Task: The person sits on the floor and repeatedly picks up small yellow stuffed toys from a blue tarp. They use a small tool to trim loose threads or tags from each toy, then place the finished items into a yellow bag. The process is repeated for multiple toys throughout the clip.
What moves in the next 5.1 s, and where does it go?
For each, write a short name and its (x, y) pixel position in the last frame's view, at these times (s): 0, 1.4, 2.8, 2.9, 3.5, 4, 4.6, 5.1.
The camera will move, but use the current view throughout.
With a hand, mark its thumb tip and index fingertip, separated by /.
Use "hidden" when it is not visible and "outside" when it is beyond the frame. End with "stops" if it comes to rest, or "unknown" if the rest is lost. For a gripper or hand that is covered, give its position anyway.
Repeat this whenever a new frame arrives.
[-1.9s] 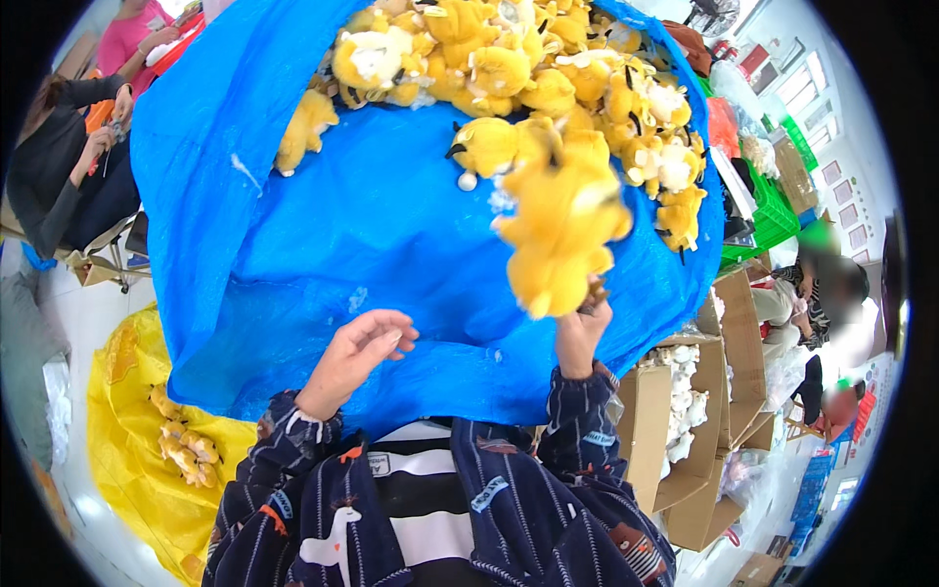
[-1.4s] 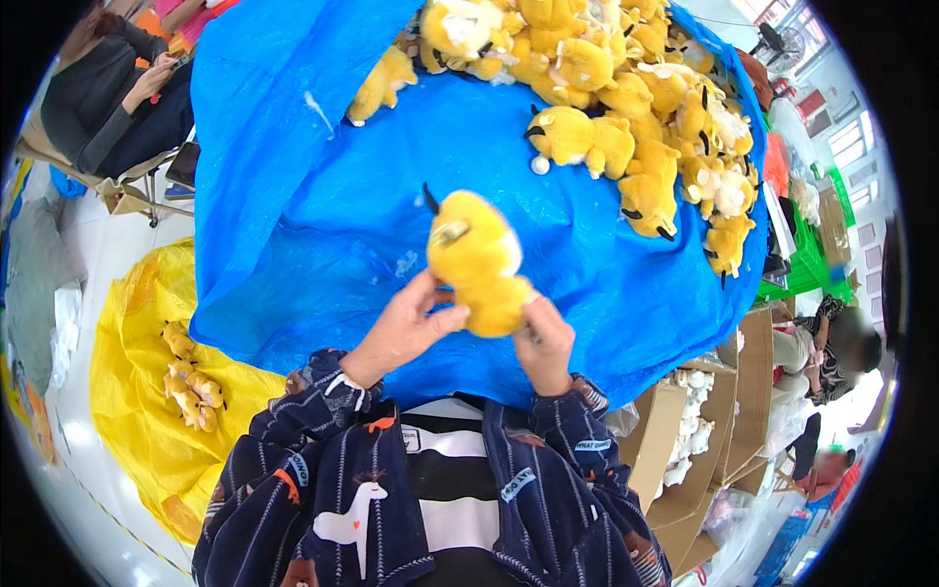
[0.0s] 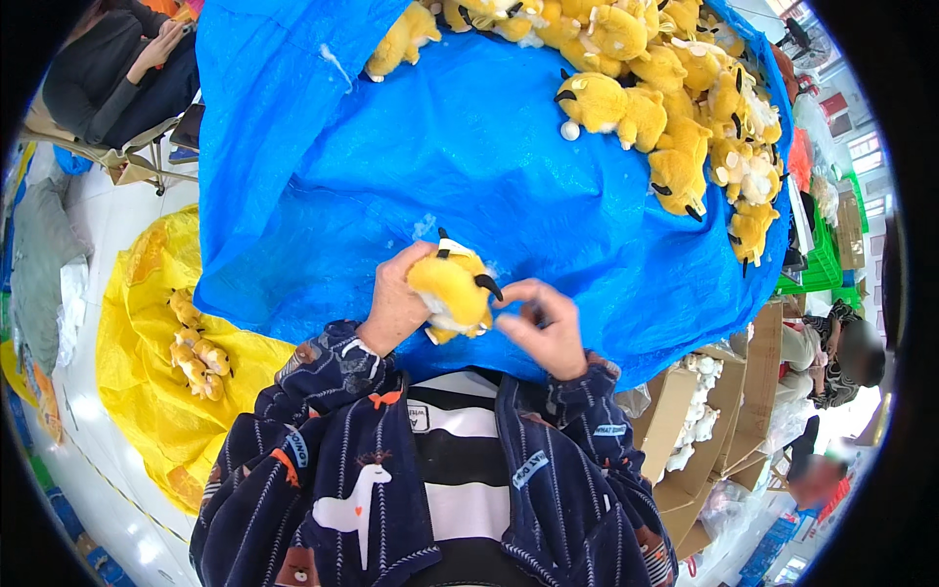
yellow plush toy with black horns: (450, 289) (469, 301) (494, 286) (495, 286) (493, 287) (477, 289) (472, 285) (481, 285)
small dark thread snips: (534, 313) (536, 286) hidden hidden hidden hidden hidden hidden
left hand: (459, 289)/(449, 260) (469, 297)/(454, 275) (488, 287)/(480, 267) (489, 291)/(481, 271) (491, 300)/(483, 276) (470, 279)/(462, 249) (471, 287)/(461, 250) (469, 291)/(465, 255)
right hand: (495, 319)/(500, 298) (505, 286)/(502, 277) (493, 285)/(508, 261) (495, 283)/(509, 262) (495, 276)/(507, 260) (484, 285)/(495, 259) (487, 288)/(496, 259) (486, 289)/(502, 263)

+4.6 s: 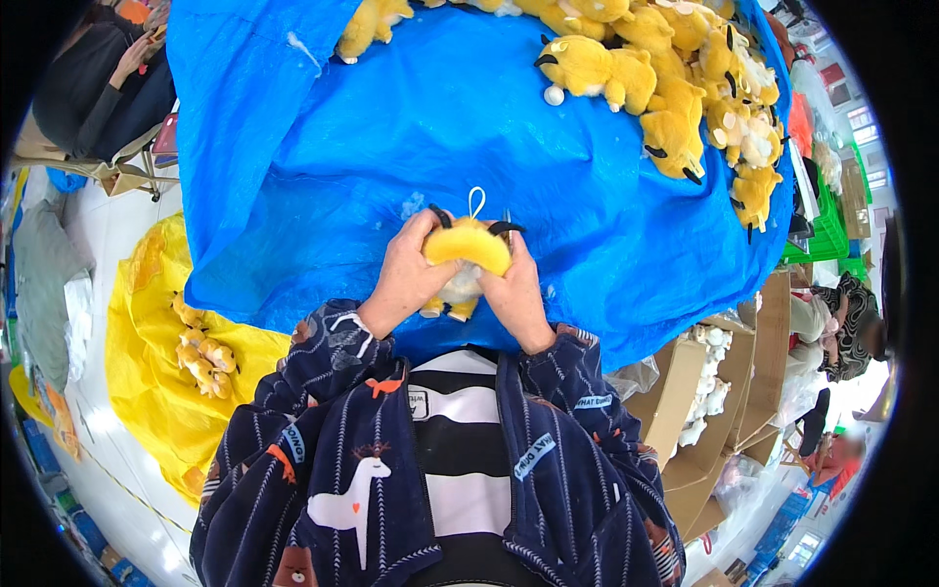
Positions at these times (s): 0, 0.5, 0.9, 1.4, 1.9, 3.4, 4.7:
yellow plush toy with black horns: (464, 261) (472, 261) (461, 260) (467, 259) (477, 246) (438, 216) (429, 216)
small dark thread snips: hidden hidden hidden hidden (475, 274) (464, 278) (491, 292)
left hand: (463, 264)/(450, 226) (460, 268)/(453, 231) (454, 253)/(449, 208) (470, 289)/(471, 251) (480, 276)/(469, 209) (436, 212)/(468, 204) (444, 235)/(446, 205)
right hand: (479, 263)/(487, 234) (478, 265)/(494, 238) (471, 257)/(487, 234) (504, 269)/(524, 238) (454, 301)/(466, 259) (462, 295)/(471, 256) (457, 298)/(487, 267)

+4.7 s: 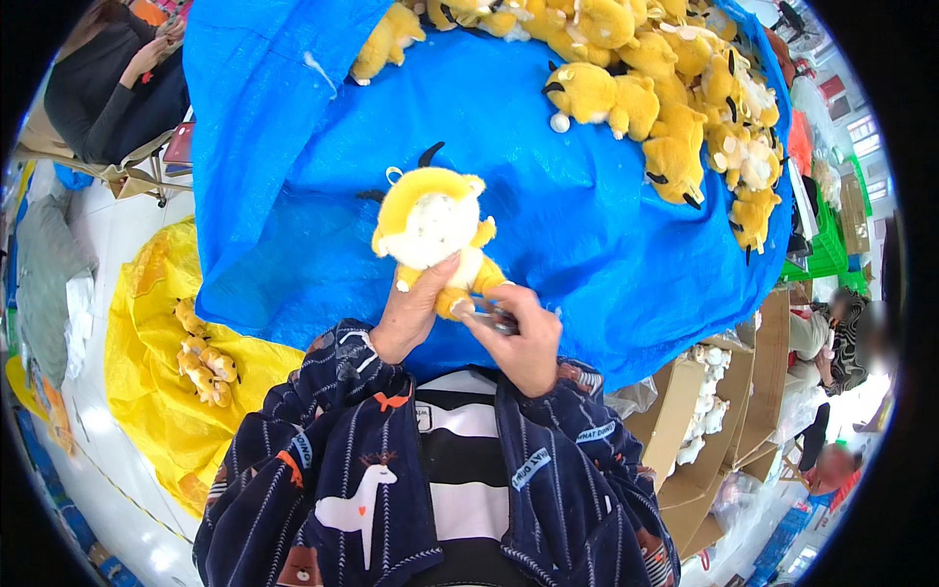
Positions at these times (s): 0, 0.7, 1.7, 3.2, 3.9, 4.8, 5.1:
yellow plush toy with black horns: (437, 239) (461, 263) (385, 252) hidden hidden hidden hidden
yellow plush toy with black horns: (603, 97) (603, 97) (603, 97) (470, 293) (456, 265) (436, 233) (433, 235)
small dark thread snips: (496, 316) hidden hidden (558, 283) (547, 283) (512, 300) (501, 291)
left hand: (451, 258)/(453, 229) (458, 293)/(458, 254) (342, 263)/(349, 230) (468, 312)/(477, 283) (459, 291)/(471, 267) (437, 246)/(455, 238) (430, 240)/(451, 234)
right hand: (463, 321)/(493, 291) (484, 299)/(479, 278) (485, 298)/(493, 262) (521, 286)/(517, 273) (516, 284)/(504, 276) (494, 306)/(507, 274) (495, 302)/(505, 268)

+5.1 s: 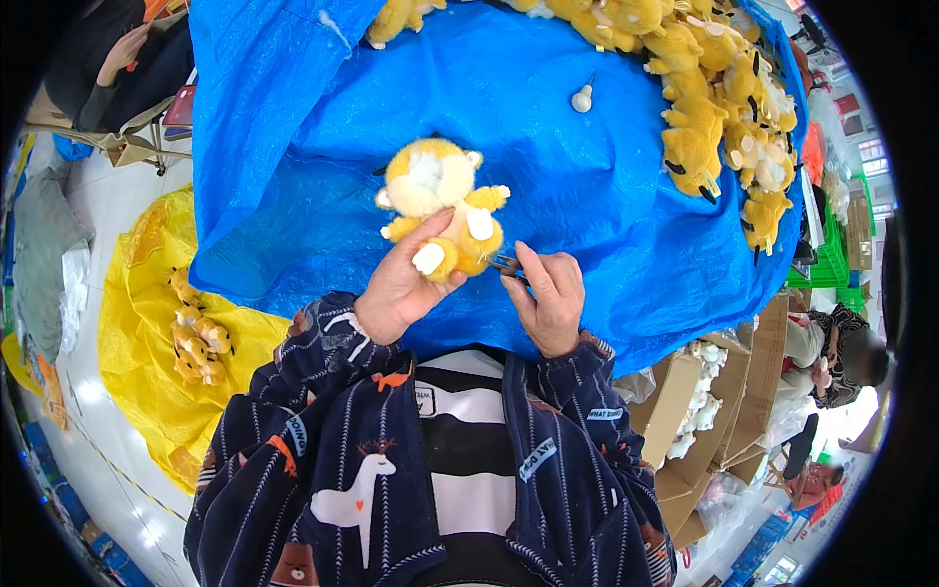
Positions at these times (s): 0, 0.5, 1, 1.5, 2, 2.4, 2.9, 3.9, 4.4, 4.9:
yellow plush toy with black horns: (442, 207) (450, 215) (451, 214) (451, 211) (444, 211) (443, 211) (458, 211) (423, 255) hidden hidden
yellow plush toy with black horns: (693, 145) (693, 145) (693, 145) (693, 145) (693, 145) (693, 145) (693, 145) (693, 145) (694, 147) (518, 293)
small dark thread snips: (511, 269) (500, 264) (462, 300) (454, 304) (499, 293) (509, 290) (465, 309) (648, 226) (715, 193) (615, 234)
left hand: (440, 211)/(462, 207) (444, 219)/(471, 218) (459, 227)/(480, 218) (465, 245)/(469, 220) (464, 239)/(465, 212) (436, 220)/(457, 210) (429, 211)/(434, 185) (379, 224)/(401, 207) (117, 281)/(84, 277) (483, 315)/(512, 255)
right hand: (503, 280)/(517, 245) (496, 276)/(507, 243) (465, 303)/(463, 265) (459, 317)/(471, 285) (466, 296)/(488, 286) (471, 300)/(472, 284) (477, 301)/(465, 286) (513, 257)/(527, 237) (699, 180)/(695, 184) (581, 245)/(570, 254)

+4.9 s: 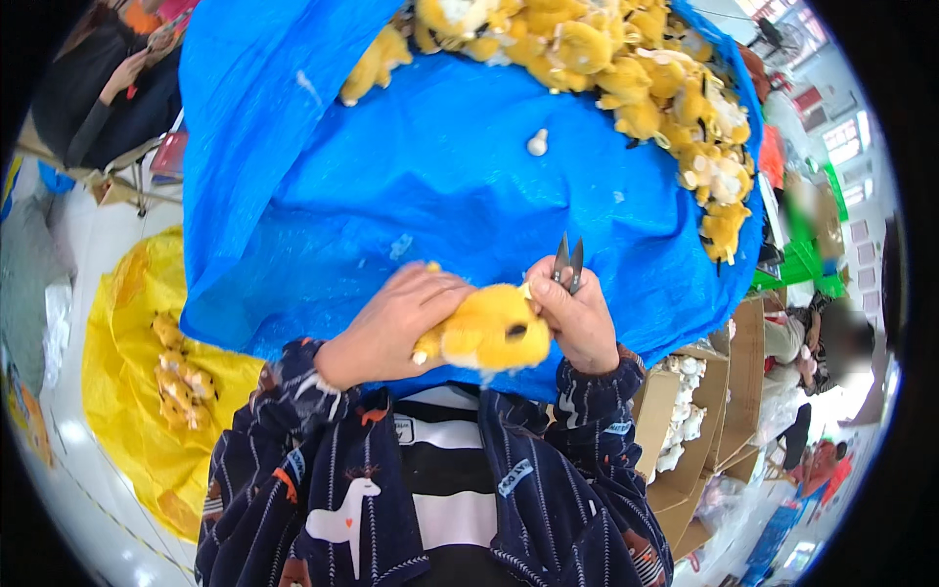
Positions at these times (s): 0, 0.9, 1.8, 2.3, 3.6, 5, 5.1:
yellow plush toy with black horns: (484, 327) (450, 329) (435, 305) (434, 299) (464, 310) (442, 298) (446, 302)
small dark thread snips: (568, 266) (441, 354) (491, 311) (492, 310) (482, 266) (535, 282) (520, 284)
left hand: (455, 349)/(476, 294) (456, 367)/(449, 295) (414, 302)/(415, 266) (418, 280)/(424, 259) (454, 317)/(452, 288) (442, 311)/(457, 292) (447, 320)/(461, 296)
right hand: (537, 279)/(529, 288) (423, 379)/(422, 342) (459, 325)/(465, 307) (462, 315)/(472, 304) (468, 290)/(474, 280) (503, 284)/(503, 284) (492, 289)/(491, 291)

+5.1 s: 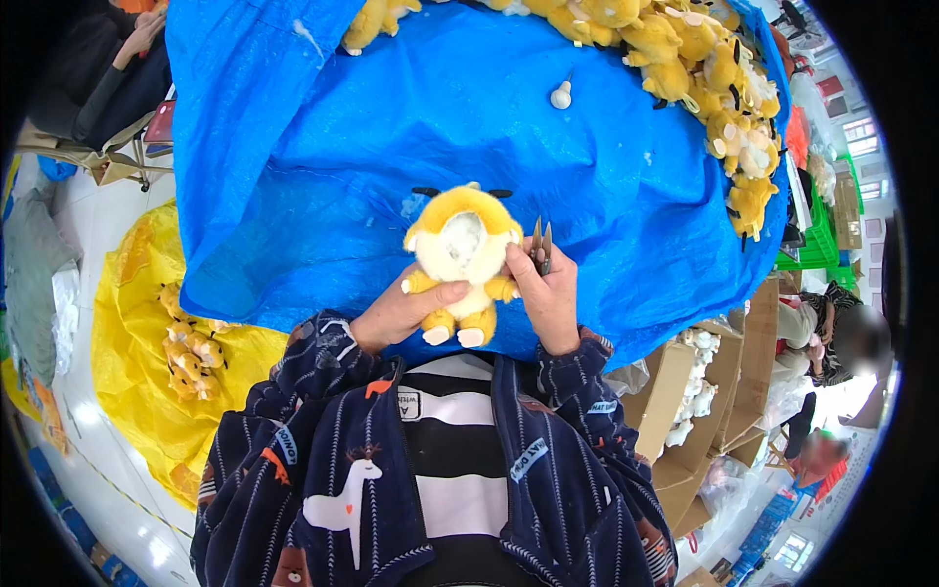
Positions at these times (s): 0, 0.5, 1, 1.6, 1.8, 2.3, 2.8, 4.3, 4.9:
yellow plush toy with black horns: (461, 264) (466, 273) (464, 271) (465, 272) (458, 265) (453, 256) (442, 244) (402, 220) (429, 250)
small dark thread snips: (541, 247) (470, 311) (515, 283) (561, 278) (549, 266) (530, 278) (532, 266) (475, 310) (523, 289)
left hand: (462, 284)/(477, 258) (464, 310)/(458, 251) (469, 295)/(459, 247) (468, 294)/(461, 250) (463, 286)/(456, 247) (465, 279)/(473, 252) (455, 267)/(457, 237) (405, 228)/(427, 216) (412, 239)/(454, 241)
right hand: (511, 251)/(510, 253) (449, 322)/(463, 291) (499, 290)/(500, 260) (525, 275)/(529, 272) (533, 265)/(543, 261) (502, 273)/(502, 268) (508, 265)/(515, 264) (452, 312)/(466, 294) (477, 287)/(488, 273)

